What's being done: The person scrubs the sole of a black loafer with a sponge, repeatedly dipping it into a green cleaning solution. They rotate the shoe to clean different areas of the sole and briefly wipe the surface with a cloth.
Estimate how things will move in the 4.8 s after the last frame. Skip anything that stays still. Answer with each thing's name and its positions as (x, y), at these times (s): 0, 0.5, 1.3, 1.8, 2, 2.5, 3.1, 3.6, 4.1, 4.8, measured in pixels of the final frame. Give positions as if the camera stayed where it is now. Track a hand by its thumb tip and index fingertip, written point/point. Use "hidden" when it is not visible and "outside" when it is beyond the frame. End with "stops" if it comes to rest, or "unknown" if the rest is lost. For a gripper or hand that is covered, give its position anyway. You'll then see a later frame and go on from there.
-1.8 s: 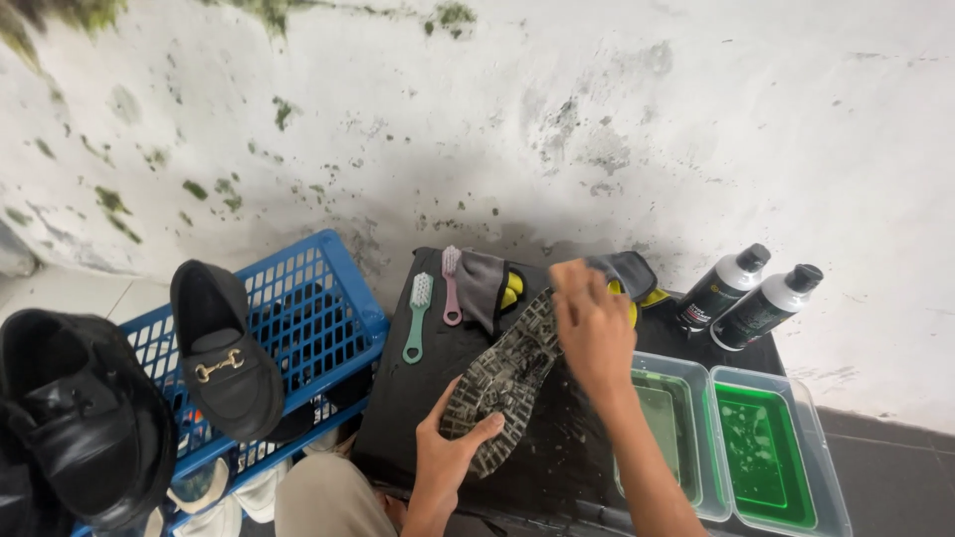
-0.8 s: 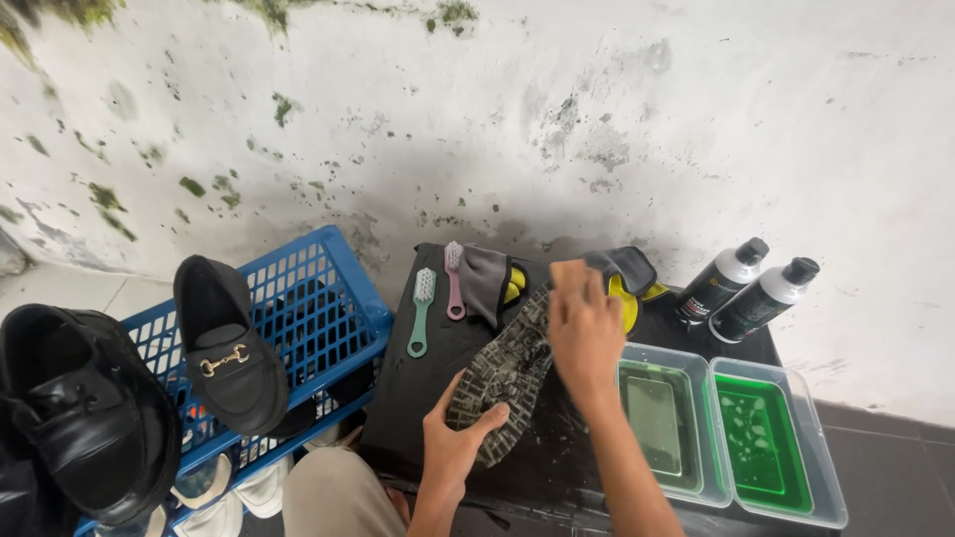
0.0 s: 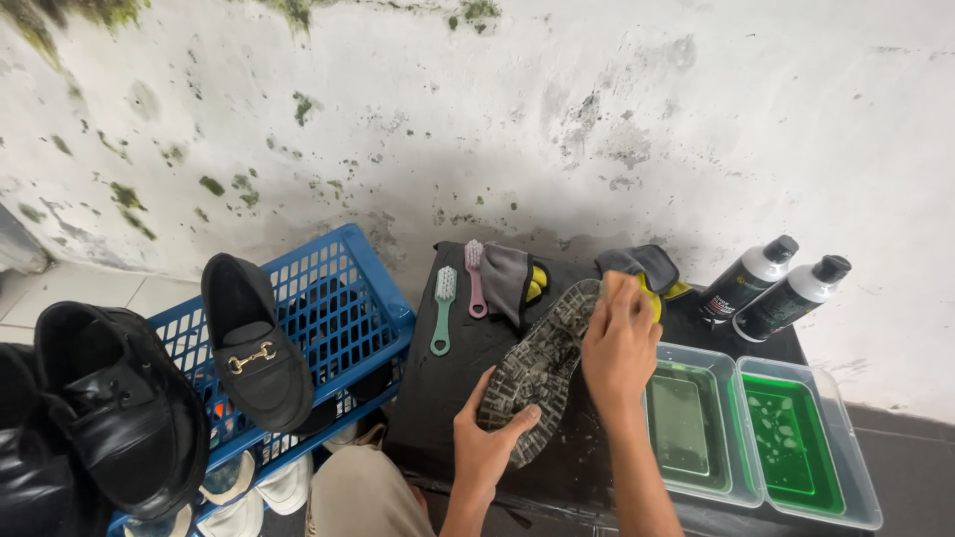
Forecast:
wet black loafer with treaded sole: (543, 370) (545, 373) (535, 364) (544, 359) (540, 356) (568, 375) (571, 380) (567, 386) (569, 382) (558, 396)
wooden block scrub brush: (619, 301) (609, 321) (601, 298) (589, 318) (589, 332) (674, 300) (639, 276) (607, 294) (602, 296) (583, 372)
left hand: (535, 416)/(501, 371) (538, 419)/(505, 375) (535, 415)/(481, 378) (556, 432)/(503, 362) (559, 414)/(502, 343) (566, 428)/(518, 361) (574, 436)/(538, 364) (568, 413)/(537, 379) (564, 404)/(540, 392) (561, 403)/(539, 389)
right hand: (604, 309)/(629, 279) (589, 333)/(618, 302) (582, 306)/(602, 276) (575, 330)/(587, 296) (568, 346)/(583, 307) (662, 301)/(676, 272) (615, 282)/(635, 253) (597, 307)/(597, 272) (593, 311)/(588, 279) (580, 396)/(569, 364)

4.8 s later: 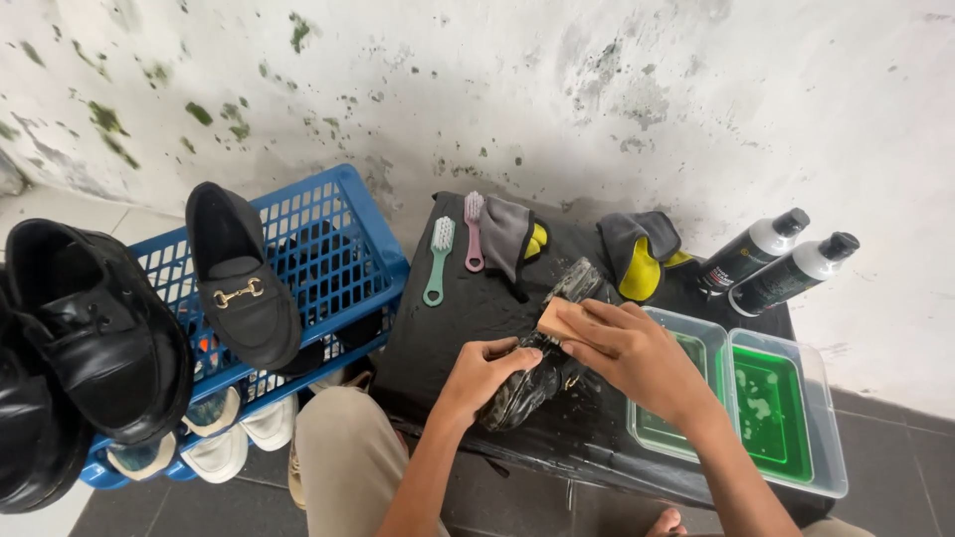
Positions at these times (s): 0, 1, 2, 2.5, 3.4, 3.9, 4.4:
wooden block scrub brush: (576, 325) (584, 341) (587, 330) (601, 320) (617, 278) (618, 266) (609, 273)
right hand: (570, 349)/(562, 316) (570, 365)/(569, 333) (576, 350)/(571, 332) (591, 334)/(589, 318) (603, 288)/(603, 263) (608, 258)/(609, 258) (615, 265)/(617, 264)

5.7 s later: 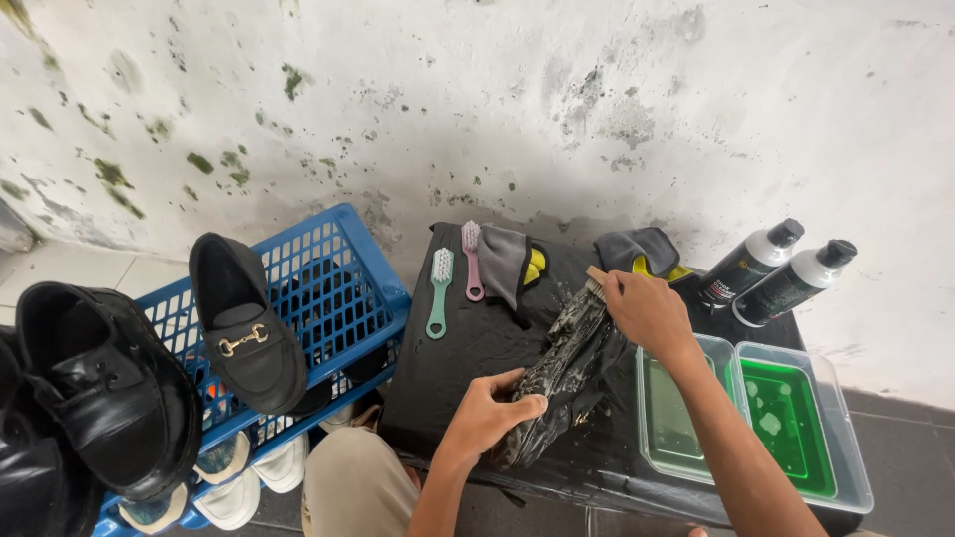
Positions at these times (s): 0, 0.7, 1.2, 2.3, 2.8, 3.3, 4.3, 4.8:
wet black loafer with treaded sole: (567, 373) (562, 373) (559, 375) (570, 361) (570, 364) (576, 362) (576, 358) (576, 352)
wooden block scrub brush: (607, 285) (624, 342) (615, 336) (562, 417) (564, 431) (556, 442) (568, 415) (573, 393)
left hand: (541, 404)/(546, 385) (543, 397)/(542, 378) (537, 397)/(521, 366) (520, 453)/(535, 364) (518, 478)/(536, 365) (520, 474)/(539, 356) (527, 472)/(539, 359) (528, 463)/(538, 360)
right hand: (612, 283)/(620, 304) (626, 364)/(608, 319) (624, 368)/(618, 322) (576, 466)/(547, 413) (582, 476)/(559, 446) (573, 492)/(547, 446) (577, 460)/(556, 413) (575, 441)/(563, 393)

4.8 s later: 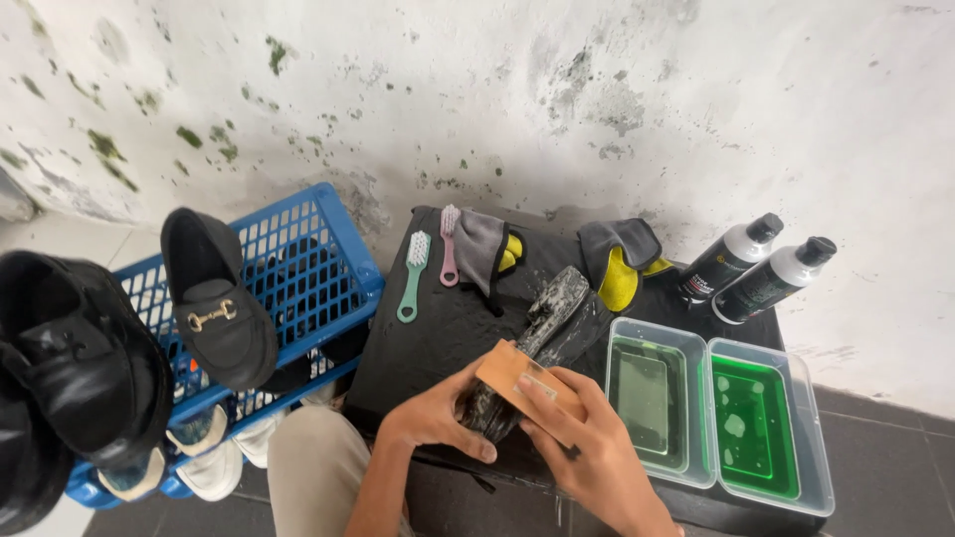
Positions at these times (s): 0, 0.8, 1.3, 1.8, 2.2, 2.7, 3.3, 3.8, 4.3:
wet black loafer with treaded sole: (540, 346) (534, 350) (532, 349) (541, 347) (536, 365) (535, 363) (541, 350) stops
wooden block scrub brush: (528, 388) (519, 403) (515, 392) (520, 380) (544, 353) (557, 329) (543, 359) (553, 380) (547, 441)
left hand: (483, 456)/(505, 354) (490, 458)/(508, 348) (491, 451)/(506, 350) (494, 430)/(506, 360) (502, 426)/(512, 353) (506, 429)/(517, 352) (505, 439)/(514, 355) (494, 453)/(514, 351) (490, 459)/(514, 347)
right hand: (529, 436)/(517, 388) (518, 449)/(504, 396) (510, 437)/(501, 386) (522, 426)/(508, 379) (543, 388)/(537, 342) (560, 360)/(557, 320) (548, 401)/(533, 355) (561, 425)/(548, 336) (572, 482)/(519, 402)

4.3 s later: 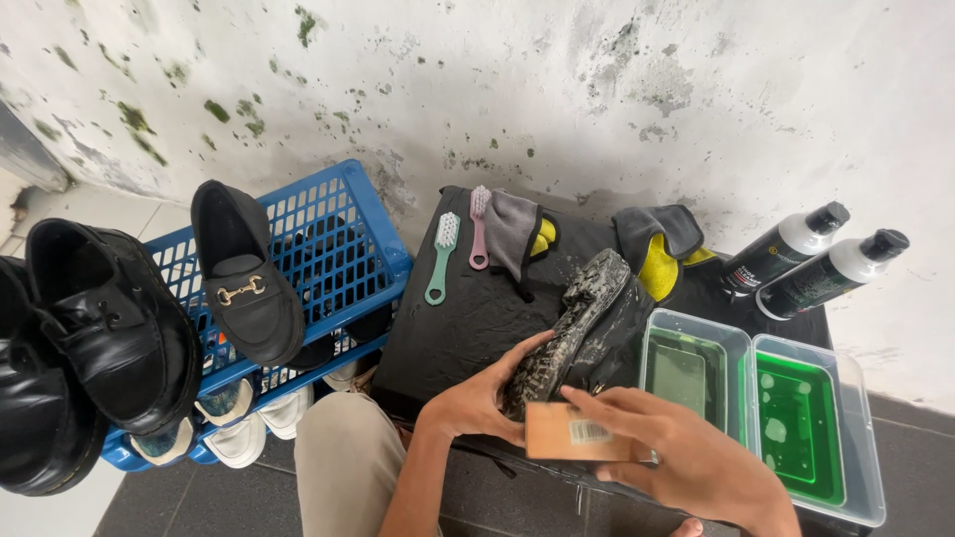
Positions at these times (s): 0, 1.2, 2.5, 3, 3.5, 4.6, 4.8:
wooden block scrub brush: (585, 433) (597, 371) (634, 256) (633, 256) (613, 329) (594, 349) (595, 352)
left hand: (524, 447)/(552, 333) (530, 429)/(549, 338) (545, 387)/(557, 332) (546, 385)/(558, 330) (547, 401)/(556, 338) stops
right hand: (611, 477)/(558, 391) (583, 414)/(591, 337) (628, 278)/(627, 232) (623, 276)/(634, 234) (618, 367)/(612, 309) (591, 391)/(585, 337) (587, 387)/(583, 335)

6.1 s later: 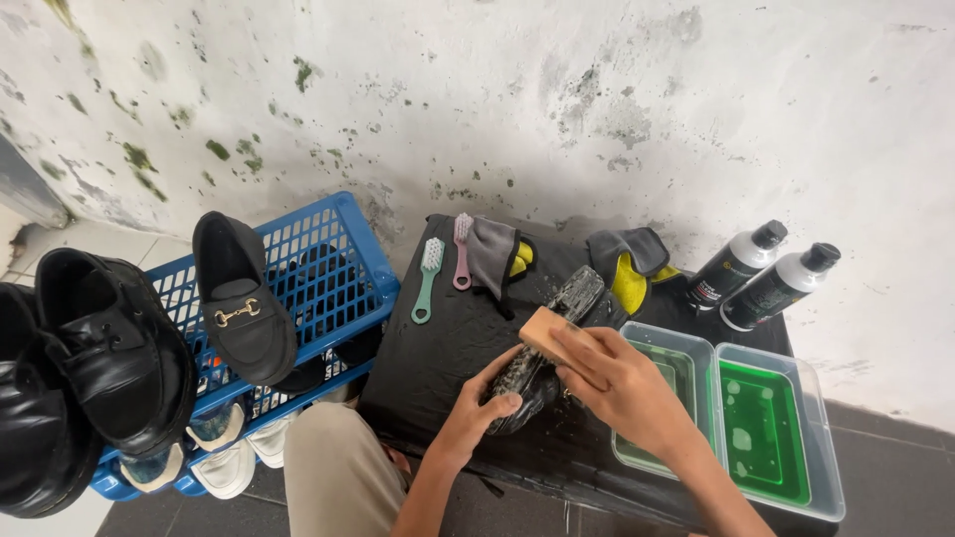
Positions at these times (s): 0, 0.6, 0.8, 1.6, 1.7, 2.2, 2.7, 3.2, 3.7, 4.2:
wooden block scrub brush: (564, 345) (552, 355) (557, 338) (569, 327) (567, 333) (577, 331) (488, 285) (477, 305) (479, 310) (483, 311)
left hand: (516, 401)/(522, 351) (515, 396)/(516, 356) (510, 395)/(517, 351) (559, 384)/(537, 343) (560, 381)/(532, 328) (554, 378)/(539, 344) (556, 391)/(545, 358) (556, 392)/(543, 355) (558, 389)/(540, 360) (550, 396)/(541, 362)
right hand: (567, 377)/(555, 332) (560, 390)/(543, 344) (565, 373)/(556, 329) (577, 358)/(564, 315) (576, 365)/(561, 324) (580, 366)/(581, 308) (498, 316)/(499, 275) (485, 325)/(502, 320) (485, 335)/(503, 328) (570, 242)/(592, 204)

